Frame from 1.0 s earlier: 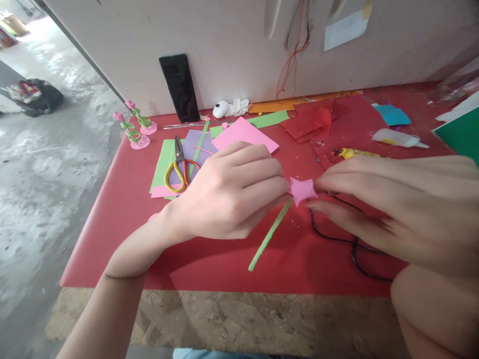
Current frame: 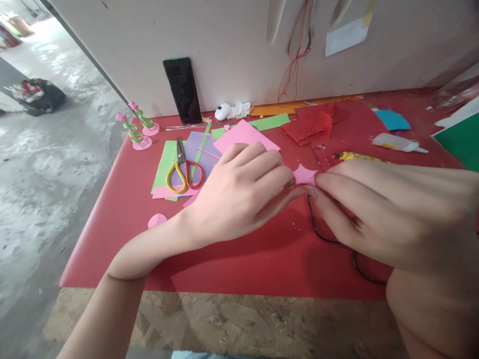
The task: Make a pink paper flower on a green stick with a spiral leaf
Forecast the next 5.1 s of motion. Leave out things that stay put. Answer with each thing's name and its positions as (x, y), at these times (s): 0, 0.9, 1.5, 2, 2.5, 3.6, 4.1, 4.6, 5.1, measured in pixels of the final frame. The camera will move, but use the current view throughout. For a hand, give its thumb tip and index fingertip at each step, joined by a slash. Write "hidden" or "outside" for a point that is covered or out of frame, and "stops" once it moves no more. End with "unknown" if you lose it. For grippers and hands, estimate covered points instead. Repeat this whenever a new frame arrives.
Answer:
pink paper star flower on green stem: (301, 177) (301, 186) (300, 194) (302, 188) (299, 143) (311, 141) (309, 136) (338, 119) (334, 121)
left hand: (300, 186)/(280, 191) (298, 189)/(280, 194) (289, 194)/(279, 199) (294, 186)/(281, 185) (281, 166)/(281, 178) (291, 181)/(290, 193) (294, 181)/(284, 198) (299, 253)/(275, 252) (245, 171)/(244, 152)
right hand: (317, 177)/(326, 200) (319, 189)/(329, 209) (330, 188)/(331, 216) (331, 188)/(331, 203) (341, 145)/(335, 154) (302, 148)/(308, 151) (298, 149)/(299, 153) (324, 136)/(324, 143) (321, 138)/(318, 145)

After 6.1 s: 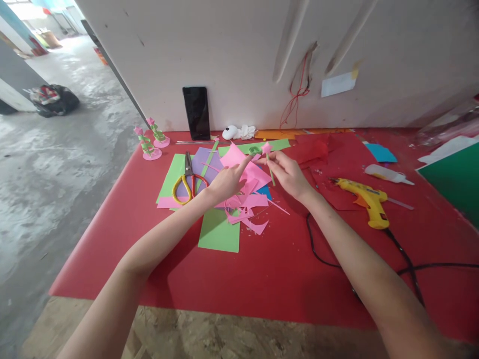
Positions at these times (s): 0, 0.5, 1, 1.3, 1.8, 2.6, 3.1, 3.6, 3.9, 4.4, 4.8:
pink paper star flower on green stem: (268, 157) (268, 141) (350, 95) (337, 135) (347, 151) (388, 150) (337, 172) (452, 122) (399, 147) (423, 150) (327, 174)
green paper spiral: (254, 151) (255, 151) (297, 112) (282, 165) (283, 179) (310, 180) (286, 201) (295, 213) (292, 219) (290, 207) (289, 205)
left hand: (243, 180)/(250, 155) (244, 179)/(252, 155) (246, 172)/(254, 142) (271, 168)/(278, 137) (287, 193)/(293, 166) (286, 196)/(300, 163) (291, 203)/(292, 201) (294, 203)/(284, 201) (296, 212)/(290, 210) (294, 211)/(290, 210) (298, 202)/(292, 200)
right hand: (266, 157)/(265, 162) (261, 138)/(259, 137) (333, 109)/(336, 112) (328, 145)/(330, 155) (336, 160)/(341, 172) (367, 162)/(370, 171) (333, 182)/(325, 191) (380, 152)/(383, 154) (350, 165)/(361, 163) (358, 164)/(367, 161) (308, 185)/(313, 187)

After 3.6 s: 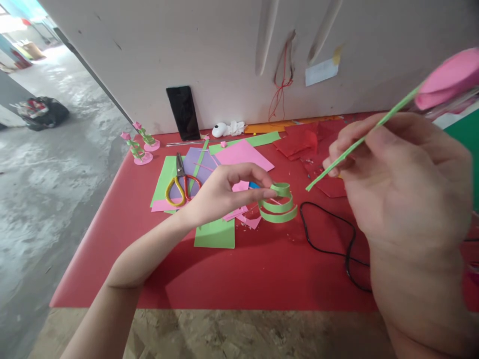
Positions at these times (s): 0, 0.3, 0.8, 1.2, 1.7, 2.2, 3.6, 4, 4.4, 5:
pink paper star flower on green stem: (408, 100) (362, 129) (383, 129) (302, 162) (291, 161) (288, 151) (282, 164) (273, 159) (254, 144) (270, 152)
green paper spiral: (278, 203) (275, 210) (273, 198) (270, 196) (271, 194) (273, 198) (276, 203) (273, 195) (271, 192) (268, 194)
left hand: (277, 194)/(269, 193) (280, 202)/(274, 201) (279, 202)/(274, 201) (280, 193)/(274, 191) (285, 189)/(270, 186) (286, 191)/(269, 181) (281, 201)/(274, 192) (280, 194)/(269, 185) (286, 181)/(267, 176) (283, 180)/(278, 198)
right hand: (350, 136)/(349, 137) (323, 151)/(328, 148) (331, 149)/(333, 145) (287, 175)/(289, 176) (276, 176)/(281, 174) (274, 174)/(275, 177) (284, 171)/(284, 167) (283, 170)/(281, 169) (280, 171)/(281, 173) (276, 174)/(276, 177)

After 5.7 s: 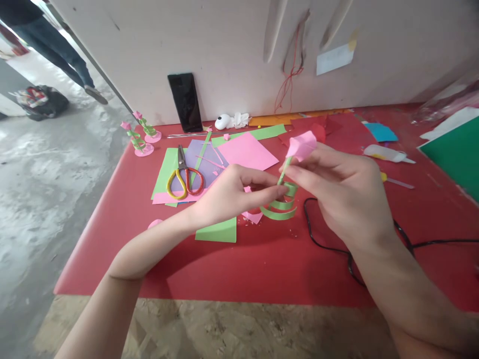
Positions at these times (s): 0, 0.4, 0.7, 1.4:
pink paper star flower on green stem: (290, 158) (297, 151) (294, 149) (294, 144)
yellow hot glue gun: (383, 177) (374, 179) (371, 180) (367, 181)
right hand: (281, 168)/(284, 173) (288, 161)/(291, 169) (293, 157)/(288, 163) (376, 182)/(372, 182)

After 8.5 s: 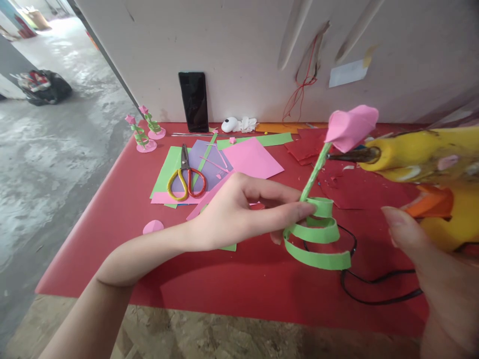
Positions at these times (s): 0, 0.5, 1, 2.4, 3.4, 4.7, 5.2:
pink paper star flower on green stem: (328, 148) (327, 145) (326, 145) (333, 157) (314, 149) (343, 179) (347, 182)
green paper spiral: (317, 234) (317, 234) (318, 233) (322, 235) (326, 210) (316, 209) (314, 210)
left hand: (333, 228)/(309, 234) (329, 224)/(308, 235) (330, 225)/(308, 231) (336, 225)/(317, 241) (311, 207)/(311, 213) (323, 222)/(333, 224) (322, 223)/(328, 227)

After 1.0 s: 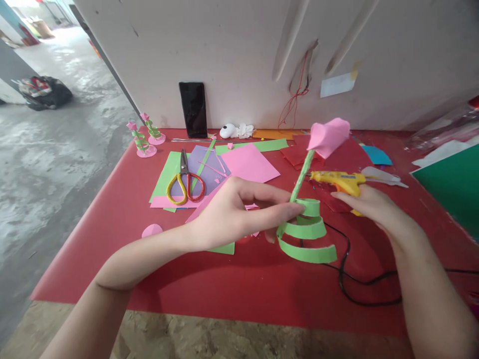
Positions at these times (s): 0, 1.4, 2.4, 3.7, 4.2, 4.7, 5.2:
pink paper star flower on green stem: (312, 153) (319, 163) (302, 156) (329, 182) (332, 185) stops
green paper spiral: (307, 231) (311, 234) (314, 211) (305, 210) (304, 211) stops
left hand: (317, 224)/(299, 231) (322, 224)/(307, 240) (301, 208)/(301, 214) (312, 222)/(322, 224) (311, 223)/(318, 228) (311, 225)/(318, 229) (312, 228)/(316, 235)
right hand: (329, 188)/(335, 190) (326, 211)/(333, 214) (364, 187)/(369, 187) (335, 197)/(342, 189) (328, 197)/(340, 185) (319, 190)/(329, 181) (317, 192)/(338, 172)

